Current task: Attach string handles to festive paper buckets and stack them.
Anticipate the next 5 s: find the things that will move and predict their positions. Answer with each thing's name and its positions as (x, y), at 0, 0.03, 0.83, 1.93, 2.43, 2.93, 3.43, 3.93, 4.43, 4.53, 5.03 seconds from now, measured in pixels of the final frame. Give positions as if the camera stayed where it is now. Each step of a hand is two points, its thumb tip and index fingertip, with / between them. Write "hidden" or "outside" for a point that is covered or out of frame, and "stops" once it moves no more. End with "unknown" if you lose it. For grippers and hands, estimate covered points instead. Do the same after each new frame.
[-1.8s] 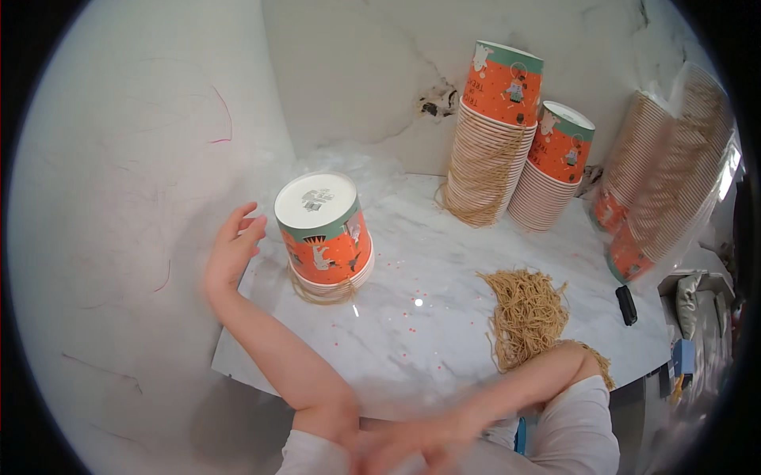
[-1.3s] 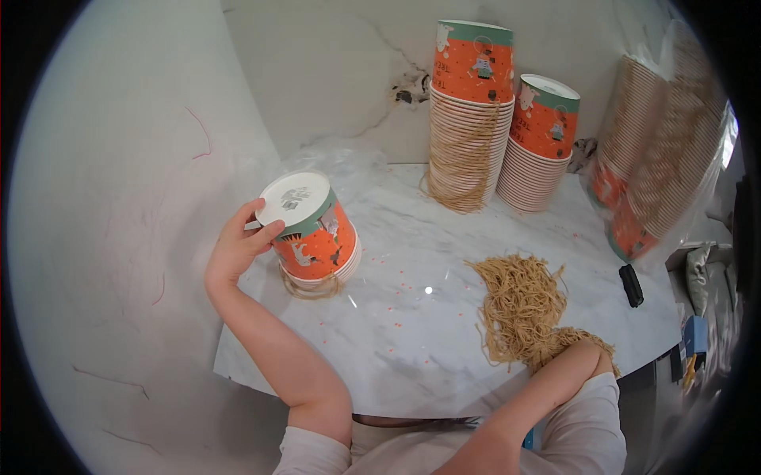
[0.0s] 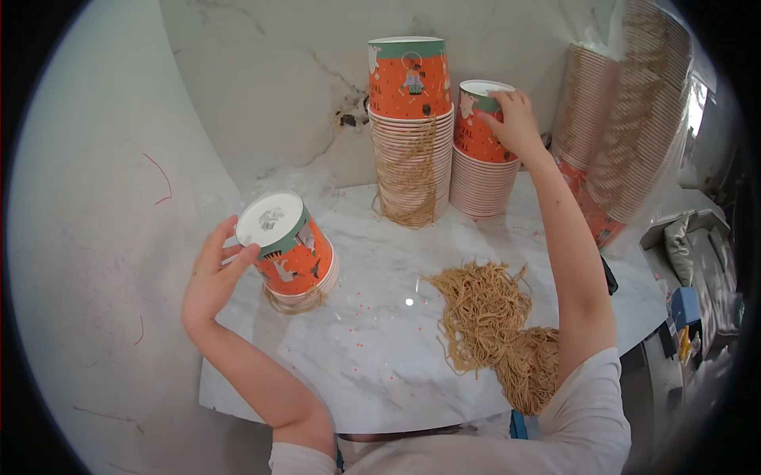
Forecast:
orange trick-or-treat paper bucket: (484, 123) (481, 123) (496, 126) (498, 83) (421, 146) (449, 132) (430, 134) (424, 160) (435, 184) (427, 186) (397, 168)
orange trick-or-treat paper bucket: hidden hidden hidden (451, 137) (405, 222) (396, 245) (382, 245) (401, 272) stops
left hand: (251, 246)/(231, 218) (252, 247)/(231, 218) (238, 233)/(211, 215) (321, 226)/(312, 197) (382, 232)/(351, 198) (354, 255)/(346, 235) (357, 279)/(340, 267) (405, 279)/(391, 249) (372, 216)/(387, 197) (359, 217)/(378, 198) (346, 223)/(354, 187)
right hand: (485, 109)/(490, 93) (485, 111)/(490, 95) (517, 119)/(521, 110) (578, 111)/(585, 96) (482, 133)/(479, 118) (514, 124)/(513, 109) (508, 120)/(506, 104) (487, 138)/(491, 121) (480, 156)/(493, 137) (473, 160)/(489, 139) (472, 175)/(481, 165)

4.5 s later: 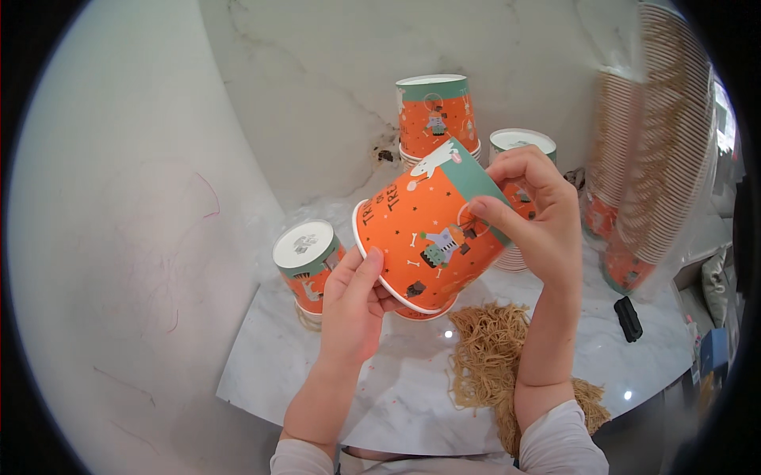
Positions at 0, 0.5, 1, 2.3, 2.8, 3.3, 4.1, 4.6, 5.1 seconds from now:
orange trick-or-treat paper bucket: (432, 228) (403, 211) (426, 212) (408, 222) (377, 224) (366, 224) (359, 221) (361, 223) (357, 232)
left hand: (371, 251)/(392, 235) (355, 256)/(367, 225) (386, 273)/(398, 244) (366, 268)/(346, 220) (361, 270)/(337, 219) (358, 271)/(331, 220) (364, 271)/(332, 218) (357, 265)/(354, 240) (299, 244)/(329, 251)
right hand: (474, 205)/(490, 184) (471, 219)/(484, 209) (478, 229)/(501, 220) (463, 200)/(487, 178) (399, 287)/(373, 255) (398, 287)/(364, 257) (394, 280)/(369, 255) (387, 277)/(372, 248) (383, 278)/(373, 245)

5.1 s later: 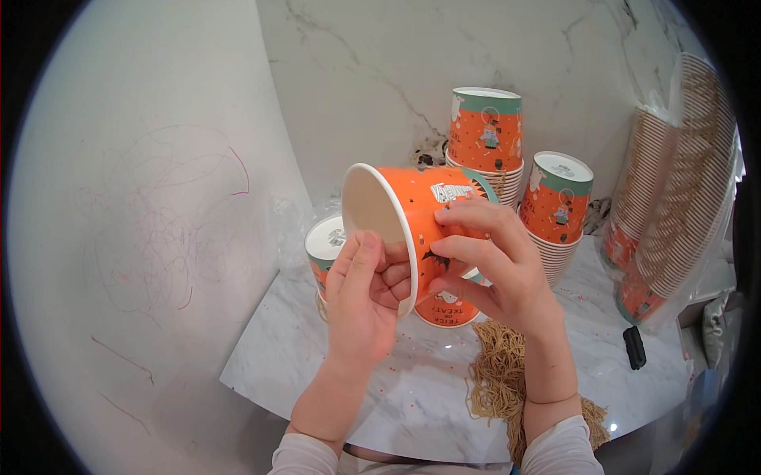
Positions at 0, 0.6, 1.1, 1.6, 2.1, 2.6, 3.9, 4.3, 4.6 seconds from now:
orange trick-or-treat paper bucket: (423, 232) (438, 233) (461, 225) (448, 237) (457, 243) (460, 242) (446, 230) stops
left hand: (359, 236)/(390, 247) (407, 256)/(397, 219) (415, 260)/(411, 237) (398, 247)/(401, 224) (410, 268)/(417, 231) (411, 265)/(419, 225) (395, 263)/(395, 218) (400, 260)/(391, 214) (404, 261)/(394, 213)
right hand: (440, 280)/(442, 247) (464, 242)/(486, 190) (512, 198)/(521, 206) (494, 257)/(516, 241) (509, 218)/(512, 230) (512, 215)/(515, 229) (501, 232)/(510, 237) (494, 230)/(507, 210) (450, 277)/(446, 235)

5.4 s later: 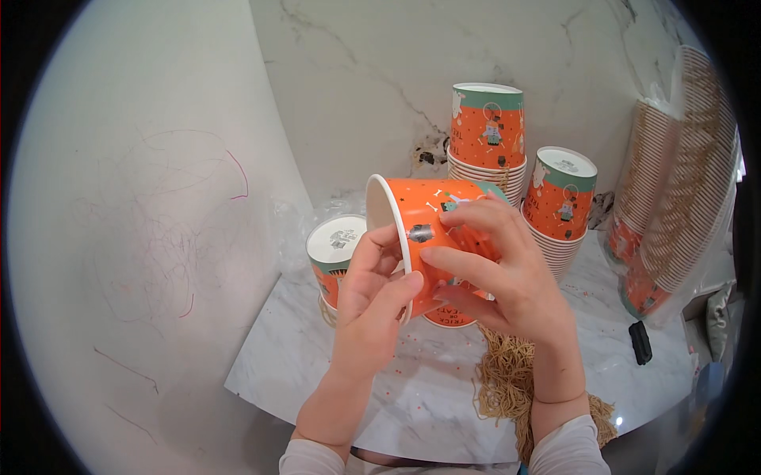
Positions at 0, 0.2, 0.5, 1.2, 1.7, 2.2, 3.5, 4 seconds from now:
orange trick-or-treat paper bucket: (438, 242) (439, 238) (445, 236) (463, 229) (472, 233) (473, 332) (447, 332) (446, 336)
left hand: (411, 273)/(410, 220) (408, 268)/(414, 220) (403, 254)/(416, 225) (381, 245)/(385, 251) (407, 271)/(400, 269) (426, 369)/(421, 361) (423, 359)/(410, 338) (428, 369)/(402, 335)
right hand: (446, 292)/(433, 259) (447, 289)/(435, 253) (449, 284)/(433, 250) (532, 202)/(532, 170) (538, 232)/(531, 238) (506, 354)/(512, 343) (478, 405)/(488, 396) (483, 404)/(482, 396)

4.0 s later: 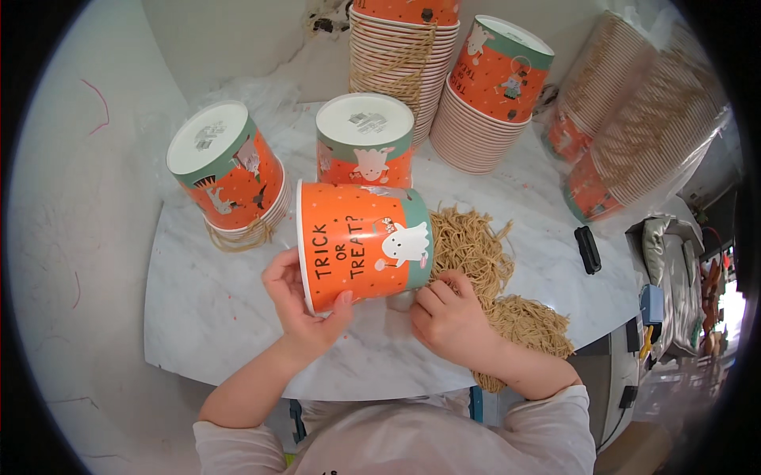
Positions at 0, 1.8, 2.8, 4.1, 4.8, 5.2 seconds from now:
orange trick-or-treat paper bucket: (363, 245) (340, 252) stops
tan twine string handle: hidden (210, 250) (361, 277) (592, 294) (361, 367) (345, 381)
left hand: (347, 292)/(304, 253) (136, 247)/(127, 236) (323, 293)/(324, 285) (314, 373)/(300, 367) (354, 382)/(330, 342) (324, 370)/(327, 365)
right hand: (422, 320)/(420, 311) (509, 298)/(505, 297) (388, 284)/(379, 271) (618, 195)/(621, 191) (394, 366)/(391, 361) (381, 389)/(368, 389)

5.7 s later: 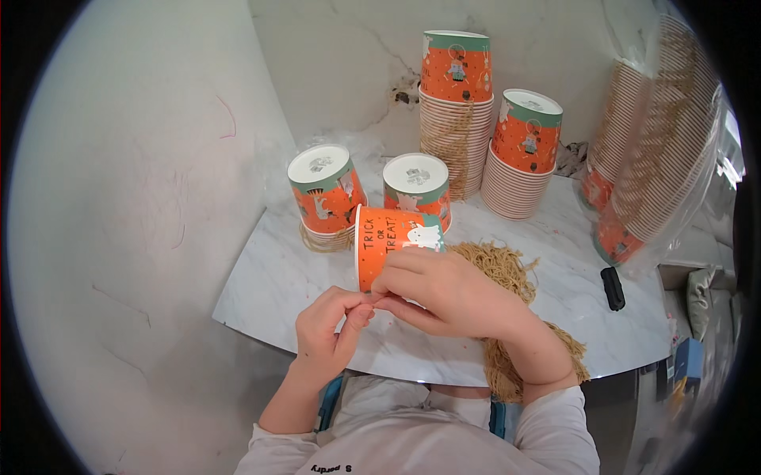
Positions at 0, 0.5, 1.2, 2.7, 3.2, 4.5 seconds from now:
tan twine string handle: (372, 302) (373, 289) (378, 275) (405, 234) (412, 237) (389, 265)
left hand: (365, 305)/(369, 301) (364, 289)/(365, 290) (373, 276)/(374, 279) (388, 309)/(405, 293) (399, 313)/(413, 292) (377, 283)/(390, 266)
right hand: (388, 304)/(387, 295) (386, 295)/(383, 284) (390, 278)/(388, 268) (413, 239)/(416, 230) (427, 240)/(423, 232) (401, 278)/(395, 258)

